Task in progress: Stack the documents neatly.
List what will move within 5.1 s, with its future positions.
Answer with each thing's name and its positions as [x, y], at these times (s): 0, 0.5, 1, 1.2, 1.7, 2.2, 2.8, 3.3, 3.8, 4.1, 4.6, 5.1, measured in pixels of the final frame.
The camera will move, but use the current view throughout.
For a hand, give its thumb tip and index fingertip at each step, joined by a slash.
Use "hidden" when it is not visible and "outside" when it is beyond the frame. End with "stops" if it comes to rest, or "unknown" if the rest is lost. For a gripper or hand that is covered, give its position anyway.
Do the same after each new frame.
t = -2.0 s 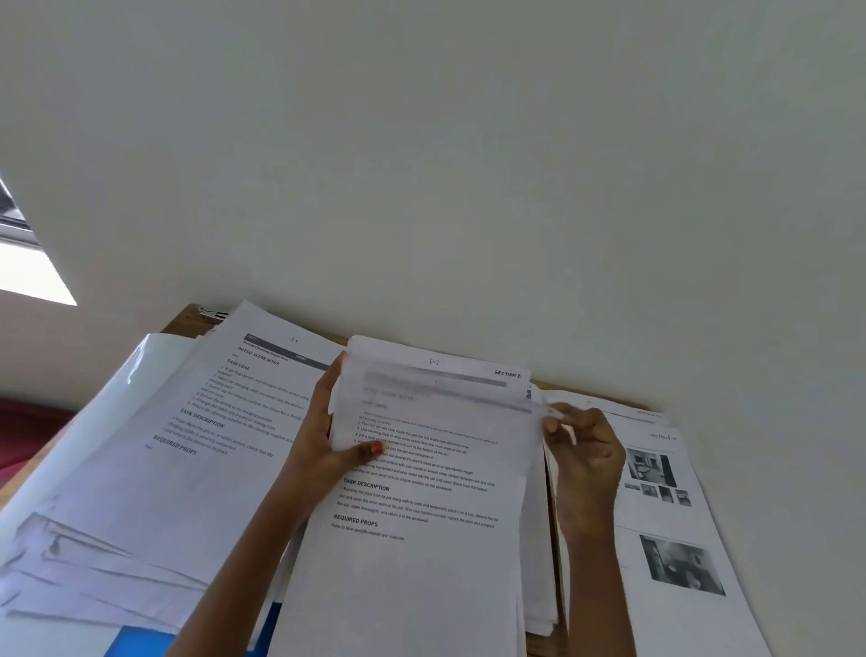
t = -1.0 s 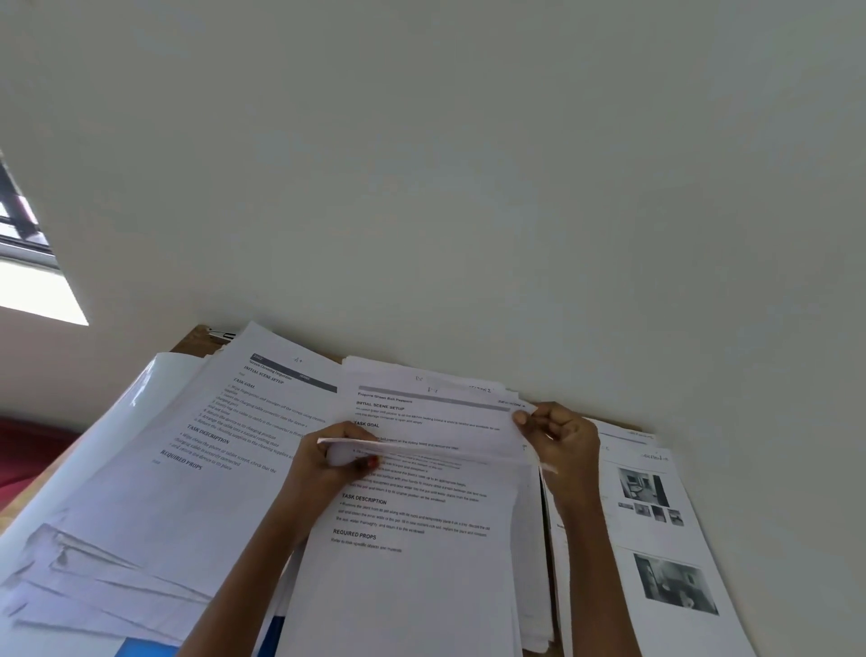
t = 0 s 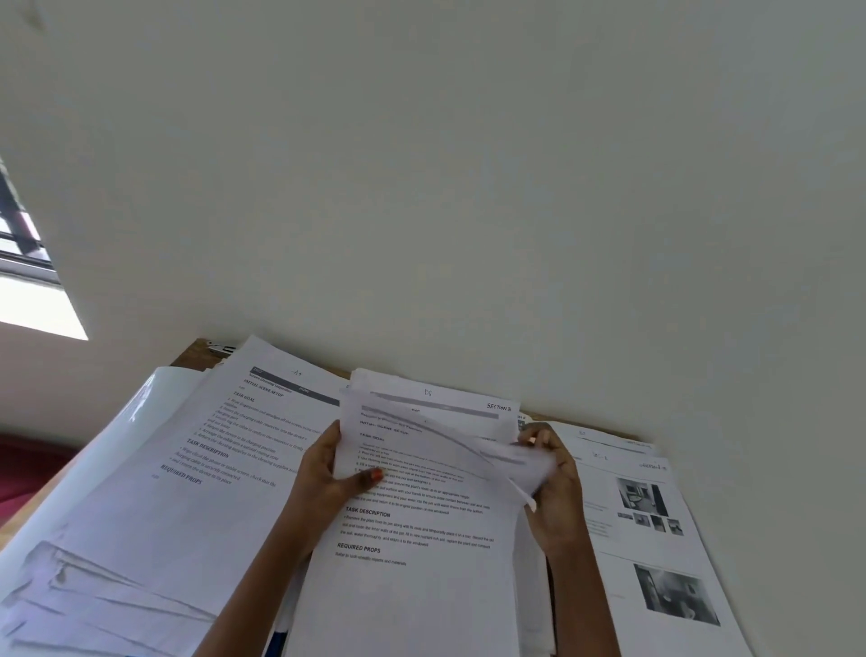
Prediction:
printed sheet with gray header: hidden hidden hidden hidden hidden [537, 469] [705, 384] [428, 521] [424, 513] [424, 513] [421, 519] [416, 525]
printed sheet with long text: [417, 531] [418, 528] [418, 524] [418, 520] [418, 518] [418, 514] [412, 521] hidden hidden hidden hidden [597, 383]
left hand: [391, 468]/[370, 430] [391, 473]/[370, 433] [382, 474]/[369, 434] [384, 470]/[368, 436] [394, 471]/[369, 434] [390, 467]/[368, 440] [371, 470]/[357, 444] [349, 451]/[359, 444] [338, 466]/[358, 442] [344, 458]/[361, 440] [335, 423]/[360, 428] [360, 458]/[359, 441]
right hand: [534, 426]/[526, 440] [518, 443]/[513, 434] [521, 442]/[533, 452] [517, 445]/[521, 454] [511, 446]/[511, 436] [526, 438]/[524, 442] [778, 436]/[775, 437] [495, 421]/[497, 440] [481, 422]/[489, 422] [464, 430]/[475, 421] [470, 425]/[473, 422] [662, 401]/[677, 361]

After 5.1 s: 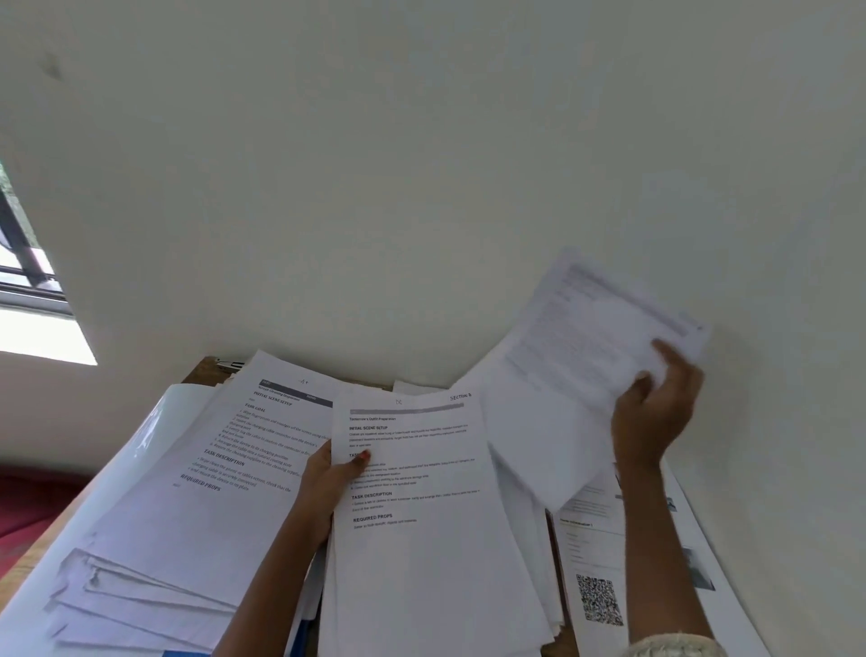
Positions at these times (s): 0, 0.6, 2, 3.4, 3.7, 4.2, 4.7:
printed sheet with long text: [585, 373] [521, 437] [428, 530] [425, 518] [426, 514] [427, 522] hidden
printed sheet with short text: hidden hidden hidden hidden [530, 437] [595, 391] [430, 521]
left hand: [370, 458]/[368, 443] [362, 445]/[366, 438] [383, 460]/[375, 442] [379, 465]/[379, 453] [375, 462]/[374, 450] [376, 462]/[375, 451] [351, 417]/[364, 416]
right hand: [644, 385]/[654, 347] [547, 393]/[535, 361] [488, 453]/[491, 433] [493, 473]/[486, 459] [574, 413]/[572, 429] [679, 371]/[676, 376] [480, 441]/[479, 436]

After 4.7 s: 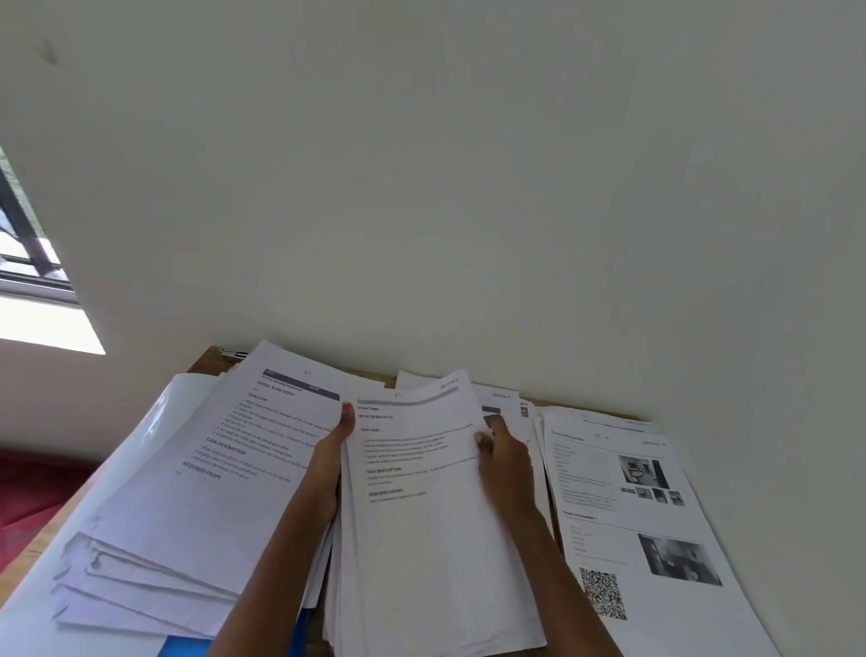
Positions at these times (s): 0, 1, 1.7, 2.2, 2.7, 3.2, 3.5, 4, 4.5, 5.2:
printed sheet with handwritten heading: hidden hidden hidden [547, 424] [616, 414] [436, 503] [429, 507] [426, 521] [426, 514] [424, 498]
left hand: [354, 408]/[367, 407] [383, 463]/[382, 436] [389, 457]/[384, 436] [377, 452]/[377, 437] [378, 450]/[378, 439] [353, 401]/[362, 406] [384, 458]/[380, 447] [380, 473]/[385, 444] [384, 467]/[384, 441] [375, 454]/[376, 435]
right hand: [484, 433]/[484, 427] [493, 454]/[496, 440] [503, 450]/[499, 437] [616, 409]/[619, 408] [659, 394]/[659, 389] [505, 435]/[508, 429] [494, 418]/[484, 425] [488, 446]/[498, 434] [504, 442]/[501, 438] [634, 432]/[640, 416]

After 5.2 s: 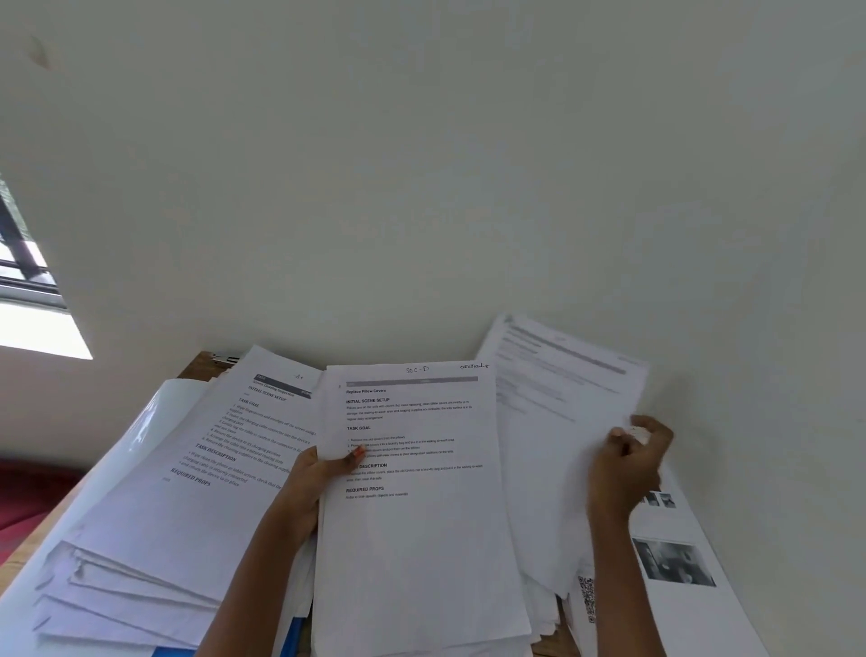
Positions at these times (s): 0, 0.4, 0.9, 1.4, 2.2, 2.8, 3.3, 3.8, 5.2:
printed sheet with long text: hidden hidden hidden hidden hidden hidden [407, 418] [381, 416] [410, 516]
printed sheet with short text: hidden hidden [415, 398] [399, 416] [380, 408] hidden hidden hidden hidden
printed sheet with handwritten heading: [417, 504] [419, 515] [417, 525] [416, 533] [423, 521] [419, 516] [420, 536] [419, 540] [491, 429]
printed white sheet: [558, 440] [535, 421] [519, 416] [523, 419] [473, 362] [469, 367] [528, 414] [455, 378] hidden
left hand: [368, 460]/[369, 441] [380, 472]/[372, 446] [378, 475]/[366, 441] [367, 473]/[363, 461] [357, 473]/[342, 471] [373, 468]/[334, 404] [352, 474]/[350, 465] [347, 469]/[343, 458] [358, 459]/[364, 433]
right hand: [625, 436]/[631, 421] [526, 417]/[534, 406] [501, 446]/[509, 434] [531, 439]/[527, 420] [479, 396]/[485, 400] [506, 422]/[494, 405] [561, 402]/[555, 373] [453, 481]/[450, 429] unknown

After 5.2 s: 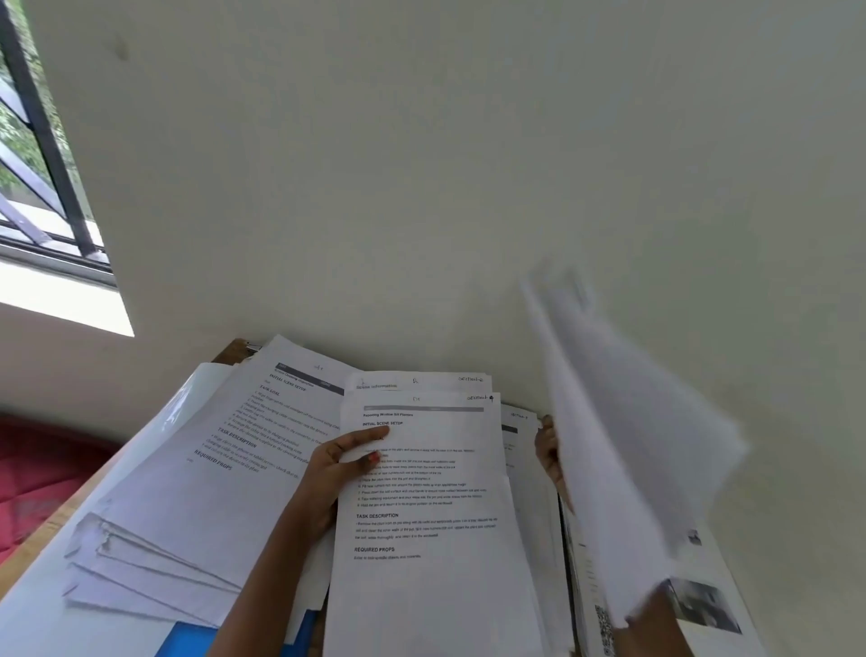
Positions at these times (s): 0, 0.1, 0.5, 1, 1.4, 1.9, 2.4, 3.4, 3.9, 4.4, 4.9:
stack of printed documents: [428, 517] [418, 515] [440, 508] [471, 456] [504, 407] [497, 425] [487, 422] [444, 470] [437, 475] [459, 473] [457, 462]
printed sheet with handwritten heading: [515, 443] [520, 437] [443, 503] [471, 462] [503, 416] [496, 435] [483, 434] [444, 470] hidden hidden hidden
left hand: [381, 459]/[387, 434] [377, 455]/[387, 435] [391, 443]/[386, 435] [433, 407]/[428, 375] [472, 384]/[464, 344] [475, 423]/[463, 381] [460, 413]/[451, 389] [426, 451]/[425, 426] [435, 415]/[427, 421] [412, 425]/[406, 422] [372, 432]/[398, 426]

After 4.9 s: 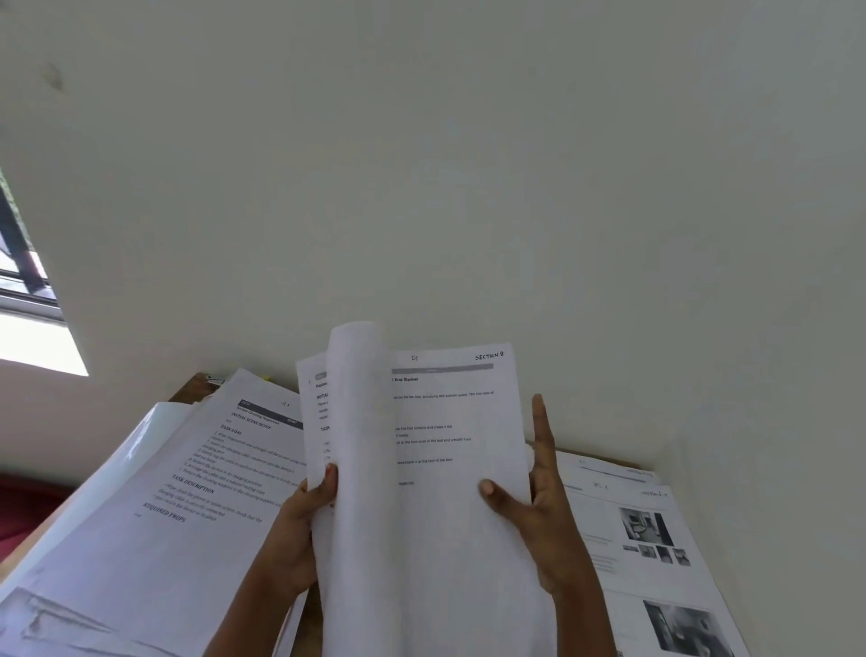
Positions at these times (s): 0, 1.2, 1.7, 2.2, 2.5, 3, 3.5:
printed sheet with handwritten heading: hidden hidden hidden [423, 491] [435, 486] [438, 503] [440, 507]
left hand: [336, 472]/[362, 465] [341, 479]/[371, 470] [370, 456]/[383, 473] [363, 460]/[375, 468] [394, 486]/[383, 470] [347, 451]/[371, 457] [337, 453]/[375, 458]
right hand: [479, 484]/[532, 401] [475, 513]/[474, 461] [459, 468]/[450, 464] [490, 471]/[487, 484] [510, 470]/[488, 482] [517, 485]/[492, 490] [523, 492]/[500, 479]

